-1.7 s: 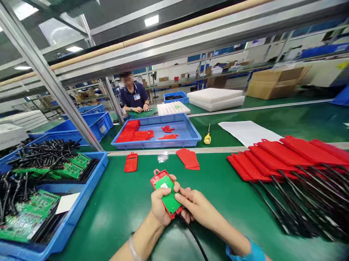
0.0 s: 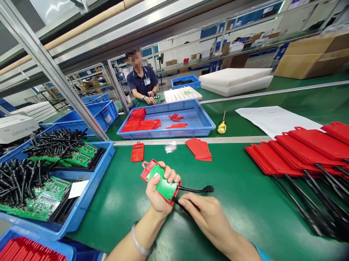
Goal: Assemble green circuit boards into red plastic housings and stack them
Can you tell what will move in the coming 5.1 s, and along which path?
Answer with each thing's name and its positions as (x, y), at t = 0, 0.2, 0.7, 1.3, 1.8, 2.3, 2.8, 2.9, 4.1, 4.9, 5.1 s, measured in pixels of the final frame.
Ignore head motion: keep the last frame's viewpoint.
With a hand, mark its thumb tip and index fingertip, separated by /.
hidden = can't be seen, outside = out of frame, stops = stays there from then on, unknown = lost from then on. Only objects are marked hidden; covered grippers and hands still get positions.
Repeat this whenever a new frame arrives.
red housing with circuit board and cables: (161, 182) (162, 182) (163, 181) (160, 183) (165, 181) (167, 178) (168, 178) (166, 178) (192, 195) stops
flat red plastic cover: (197, 148) (197, 148) (197, 148) (197, 148) (197, 148) (196, 146) (188, 155) (186, 162) (195, 194) stops
left hand: (161, 174)/(164, 168) (161, 174)/(163, 167) (161, 175)/(165, 169) (162, 180)/(165, 172) (166, 178)/(171, 169) (168, 178)/(173, 167) (167, 178)/(176, 162) (165, 177)/(174, 161) (173, 169)/(192, 177) (192, 178)/(195, 178) (191, 178)/(194, 173)
right hand: (180, 198)/(180, 208) (188, 191)/(184, 188) (186, 193)/(185, 199) (178, 191)/(179, 207) (178, 190)/(181, 194) (195, 155)/(202, 148) (197, 162)/(198, 147) (196, 170)/(195, 152) (194, 170)/(193, 173) (194, 171)/(193, 167) (196, 172)/(186, 168)

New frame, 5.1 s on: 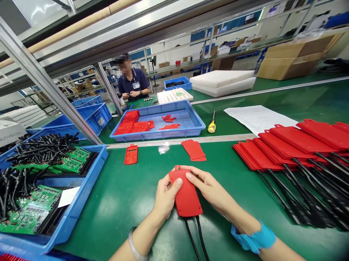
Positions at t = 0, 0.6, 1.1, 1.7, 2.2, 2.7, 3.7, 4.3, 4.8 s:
red housing with circuit board and cables: (185, 194) (197, 188) (190, 196) (186, 194) (188, 198) (184, 190) (185, 196) (184, 194) (187, 192)
flat red plastic cover: (185, 193) (197, 187) (188, 192) (184, 190) (184, 194) (182, 186) (182, 193) (182, 191) (185, 189)
left hand: (182, 178)/(185, 173) (186, 191)/(188, 172) (184, 196)/(187, 189) (188, 194)/(182, 192) (189, 193)/(185, 192) (178, 187)/(177, 181) (188, 193)/(182, 193) (186, 192)/(182, 191) (185, 198)/(184, 190)
right hand: (186, 172)/(178, 169) (192, 170)/(187, 172) (185, 174)/(183, 196) (188, 183)/(184, 188) (186, 182)/(189, 190) (184, 190)/(183, 185) (185, 186)/(186, 191) (186, 185)/(186, 186) (187, 193)/(187, 195)

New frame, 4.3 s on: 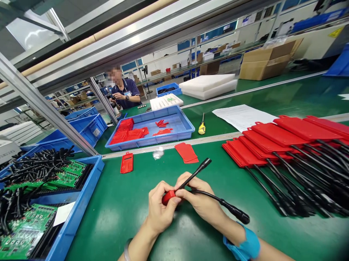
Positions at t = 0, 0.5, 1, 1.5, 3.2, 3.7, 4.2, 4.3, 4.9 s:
red housing with circuit board and cables: (171, 196) (172, 195) (173, 182) (168, 192) hidden hidden (217, 157) stops
flat red plastic cover: (170, 194) (172, 192) (173, 180) (168, 191) hidden hidden (217, 157) stops
green circuit board with cables: hidden hidden hidden hidden hidden hidden hidden (57, 183) (179, 186)
green circuit board with cables: hidden hidden hidden hidden hidden hidden hidden (37, 183) (161, 186)
left hand: (178, 196)/(176, 195) (177, 202)/(175, 193) (182, 205)/(168, 175) (160, 177)/(162, 171) (133, 169)/(129, 159) (54, 194)/(51, 191) (16, 206)/(16, 206) (33, 187)/(28, 186) (163, 189)/(165, 185)
right hand: (176, 189)/(177, 190) (178, 197)/(178, 198) (179, 183)/(169, 174) (174, 190)/(167, 180) (170, 193)/(167, 182) unknown

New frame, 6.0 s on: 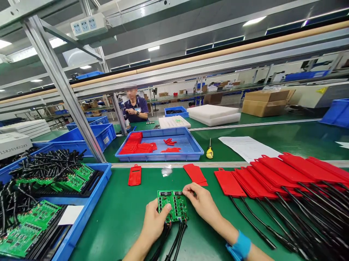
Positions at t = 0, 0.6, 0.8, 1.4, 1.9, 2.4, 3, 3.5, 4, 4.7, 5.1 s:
red plastic housing: (135, 175) (135, 175) (135, 175) (135, 175) (135, 175) (135, 175) (135, 175) (135, 175) (152, 175) (170, 201) (168, 203)
green circuit board with cables: (181, 206) (164, 187) (165, 189) (162, 190) (161, 191) (162, 183) (168, 188) (181, 194) (189, 190) (176, 201) (172, 204)
green circuit board with cables: (166, 205) (151, 190) (152, 190) (150, 191) (150, 190) (148, 188) (147, 191) (133, 192) (121, 193) stops
left hand: (171, 202)/(173, 205) (156, 186)/(157, 186) (156, 186)/(157, 188) (156, 187)/(156, 189) (156, 187)/(156, 189) (150, 183)/(153, 182) (147, 185)/(153, 190) (135, 181)/(126, 173) (152, 172)/(153, 174) (173, 195)/(165, 178) (169, 192)/(160, 178)
right hand: (184, 190)/(184, 195) (167, 165)/(168, 166) (158, 173)/(157, 175) (155, 179)/(153, 181) (155, 177)/(155, 181) (165, 167)/(168, 171) (169, 184)/(167, 198) (182, 206)/(175, 201) (199, 190)/(183, 197) (178, 217)/(172, 195) (175, 224)/(169, 199)

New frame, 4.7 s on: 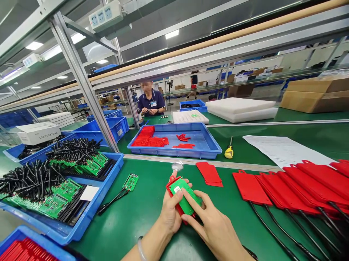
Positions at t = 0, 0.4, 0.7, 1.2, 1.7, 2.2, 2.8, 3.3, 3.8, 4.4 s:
red plastic housing: (178, 196) (176, 197) (179, 199) (179, 204) (165, 196) (167, 197) (167, 197) (167, 196) (167, 197) (180, 194)
green circuit board with cables: (185, 196) (181, 199) (181, 202) (181, 205) (168, 197) (169, 199) (168, 200) (168, 198) (168, 199) (181, 195)
left hand: (182, 190)/(175, 173) (178, 187)/(170, 173) (180, 188)/(177, 174) (181, 193)/(187, 183) (163, 182)/(165, 179) (163, 185)/(165, 182) (164, 190)/(167, 182) (163, 185)/(167, 180) (163, 188)/(168, 183) (182, 190)/(186, 183)
right hand: (185, 212)/(181, 190) (183, 218)/(178, 194) (190, 203)/(183, 200) (184, 203)/(187, 223) (182, 215)/(181, 217) (180, 212)/(182, 224) (176, 212)/(177, 227) (187, 208)/(184, 213) (183, 205)/(182, 219) (187, 202)/(190, 206)

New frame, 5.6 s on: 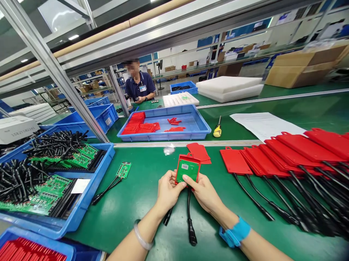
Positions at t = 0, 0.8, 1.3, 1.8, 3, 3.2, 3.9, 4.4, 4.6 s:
red plastic housing: (188, 170) (183, 170) (174, 166) (175, 168) (164, 161) (164, 162) (184, 177) (193, 181) (193, 181)
green circuit board with cables: (188, 172) (183, 172) (174, 167) (176, 169) (164, 163) (165, 164) (183, 175) hidden hidden
flat red plastic cover: (198, 152) (198, 152) (198, 152) (198, 152) (184, 172) (185, 170) (197, 179) stops
left hand: (188, 182)/(182, 179) (188, 182)/(183, 176) (179, 175)/(178, 171) (185, 180)/(179, 171) (171, 171)/(168, 165) (172, 172)/(169, 165) (201, 203)/(195, 178) (201, 203)/(196, 177) (198, 193)/(197, 177)
right hand: (184, 174)/(178, 171) (184, 172)/(177, 170) (175, 186)/(172, 173) (181, 178)/(175, 176) (186, 181)/(180, 159) (187, 175)/(187, 167) (203, 163)/(200, 163) (198, 163)/(194, 161) (197, 163)/(195, 161)

